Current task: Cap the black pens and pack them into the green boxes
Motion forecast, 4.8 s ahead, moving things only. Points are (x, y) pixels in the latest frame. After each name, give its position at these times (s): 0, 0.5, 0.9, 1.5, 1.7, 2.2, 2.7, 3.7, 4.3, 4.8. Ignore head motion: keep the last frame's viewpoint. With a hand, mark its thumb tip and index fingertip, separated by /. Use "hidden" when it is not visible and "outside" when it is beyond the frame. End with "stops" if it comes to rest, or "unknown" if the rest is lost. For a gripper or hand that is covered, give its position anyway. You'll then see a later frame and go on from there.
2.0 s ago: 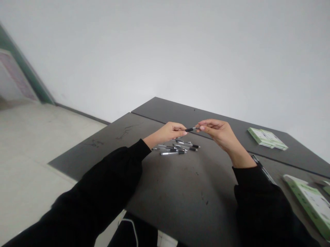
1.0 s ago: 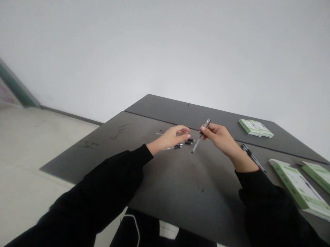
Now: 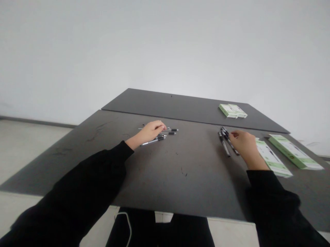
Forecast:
green and white pen box: (272, 159) (263, 153) (258, 122) (170, 122) (175, 119) (183, 138) (183, 143) (181, 151) (184, 156) (182, 154)
left hand: (163, 127)/(165, 131) (167, 131)/(167, 135) (167, 130)/(168, 134) (170, 131)/(172, 124) (174, 130)/(175, 123) (183, 135)/(182, 131) (178, 127)/(184, 131) (182, 167)/(191, 145) (182, 172)/(191, 153) (183, 171)/(191, 147)
right hand: (231, 135)/(230, 135) (250, 152)/(265, 154) (235, 127)/(257, 118) (169, 131)/(170, 126) (172, 132)/(170, 127) (178, 151)/(175, 143) (178, 155)/(174, 152) (188, 171)/(186, 149) (183, 174)/(178, 166) (190, 170)/(183, 161)

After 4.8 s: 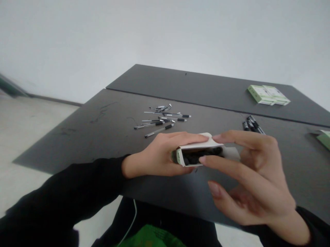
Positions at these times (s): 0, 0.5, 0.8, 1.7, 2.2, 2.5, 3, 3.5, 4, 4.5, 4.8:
black capped pen: (246, 127) (246, 127) (246, 127) (246, 127) (246, 127) (246, 127) (246, 127) (253, 138) (282, 113) hidden hidden
green and white pen box: (199, 152) (199, 153) (198, 151) (199, 152) (199, 152) (199, 152) (194, 145) (195, 147) (197, 144) stops
left hand: (196, 172)/(214, 144) (196, 172)/(213, 143) (195, 168)/(213, 138) (193, 165)/(211, 137) (194, 164)/(210, 139) (194, 164)/(211, 139) (191, 155)/(203, 133) (192, 159)/(204, 136) (194, 158)/(204, 133) (196, 159)/(205, 131) (197, 160)/(207, 134)
right hand: (210, 177)/(201, 164) (205, 175)/(198, 164) (213, 170)/(208, 155) (227, 166)/(220, 156) (239, 165)/(224, 161) (236, 161)/(221, 153) (267, 122)/(266, 128) (245, 133)/(247, 134) (260, 108)/(248, 119) (285, 117)/(256, 119) (222, 143)/(212, 136)

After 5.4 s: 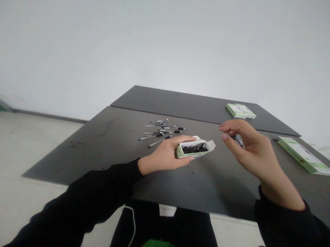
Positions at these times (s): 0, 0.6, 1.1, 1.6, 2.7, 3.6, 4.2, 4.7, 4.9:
green and white pen box: (193, 148) (193, 155) (191, 148) (192, 149) (190, 149) (194, 150) (194, 151) (193, 149) (191, 149)
black capped pen: hidden (237, 143) (238, 128) (234, 118) hidden hidden hidden hidden hidden
black capped pen: hidden hidden hidden hidden (238, 139) (247, 117) (241, 121) (201, 140) (196, 144)
right hand: (223, 136)/(221, 131) (233, 137)/(237, 141) (233, 125)/(234, 131) (218, 124)/(215, 125) (234, 137)/(239, 140) (242, 121)/(237, 124) (218, 132)/(216, 132) (206, 144)/(203, 130) (205, 147)/(197, 141)

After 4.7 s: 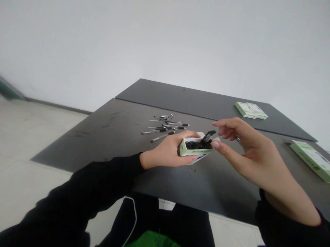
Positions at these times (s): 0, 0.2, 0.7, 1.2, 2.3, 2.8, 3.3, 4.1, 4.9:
green and white pen box: (197, 147) (195, 146) (198, 147) (197, 146) (193, 146) (193, 147) (192, 147) (195, 150) (205, 150)
black capped pen: (207, 138) (201, 142) hidden hidden hidden hidden hidden hidden hidden
black capped pen: (239, 139) (239, 139) (239, 139) (232, 137) (216, 128) (194, 127) (198, 143) (201, 147) hidden
left hand: (195, 159)/(201, 138) (195, 158)/(201, 137) (194, 160)/(201, 138) (192, 158)/(199, 136) (196, 159)/(202, 138) (196, 158)/(200, 140) (197, 158)/(201, 138) (196, 162)/(198, 139) (199, 165)/(198, 129)
right hand: (213, 143)/(210, 127) (211, 146)/(202, 139) (233, 137)/(229, 128) (231, 137)/(238, 143) (206, 142)/(211, 110) (196, 138)/(187, 107) (206, 148)/(194, 140) (208, 150)/(201, 144) (204, 164)/(201, 150)

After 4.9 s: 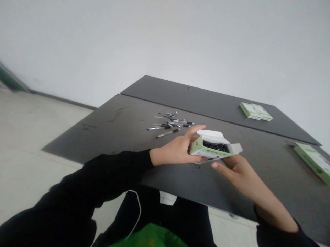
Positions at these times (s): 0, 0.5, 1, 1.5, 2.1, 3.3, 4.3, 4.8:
green and white pen box: (212, 147) (237, 148) (250, 148) stops
clear pen barrel with black grip: (168, 133) hidden hidden hidden hidden (182, 132) (186, 135) (168, 114)
thin pen refill: hidden hidden hidden hidden hidden (199, 131) (198, 128) (174, 101)
left hand: (205, 162)/(205, 127) (176, 122)/(174, 125) (175, 136)/(169, 135) (170, 130)/(166, 132) (169, 129)/(166, 130) (191, 134)/(187, 141) (189, 132)/(190, 141) (170, 109)/(173, 115)

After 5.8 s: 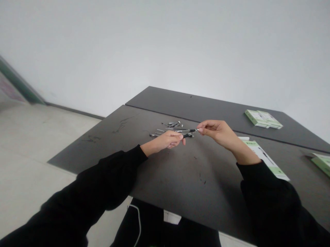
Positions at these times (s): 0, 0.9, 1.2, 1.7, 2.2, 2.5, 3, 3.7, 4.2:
clear pen barrel with black grip: (183, 137) (181, 137) (181, 136) (179, 136) (180, 138) (181, 135) (182, 132) (179, 127) (161, 108)
small silver pen tip: (198, 130) (192, 131) (191, 131) (190, 130) (193, 130) (194, 127) (195, 127) (191, 124) (171, 98)
left hand: (185, 137)/(184, 145) (184, 134)/(185, 144) (186, 135)/(185, 141) (184, 128)/(183, 137) (185, 134)/(183, 142) (182, 127)/(183, 139) (184, 131)/(181, 135) (178, 127)/(177, 135) (161, 109)/(163, 112)
right hand: (196, 130)/(197, 130) (192, 132)/(193, 134) (191, 132)/(192, 135) (190, 129)/(192, 133) (192, 128)/(193, 132) (194, 125)/(194, 129) (194, 125)/(195, 129) (192, 122)/(191, 124) (166, 125)/(166, 125)

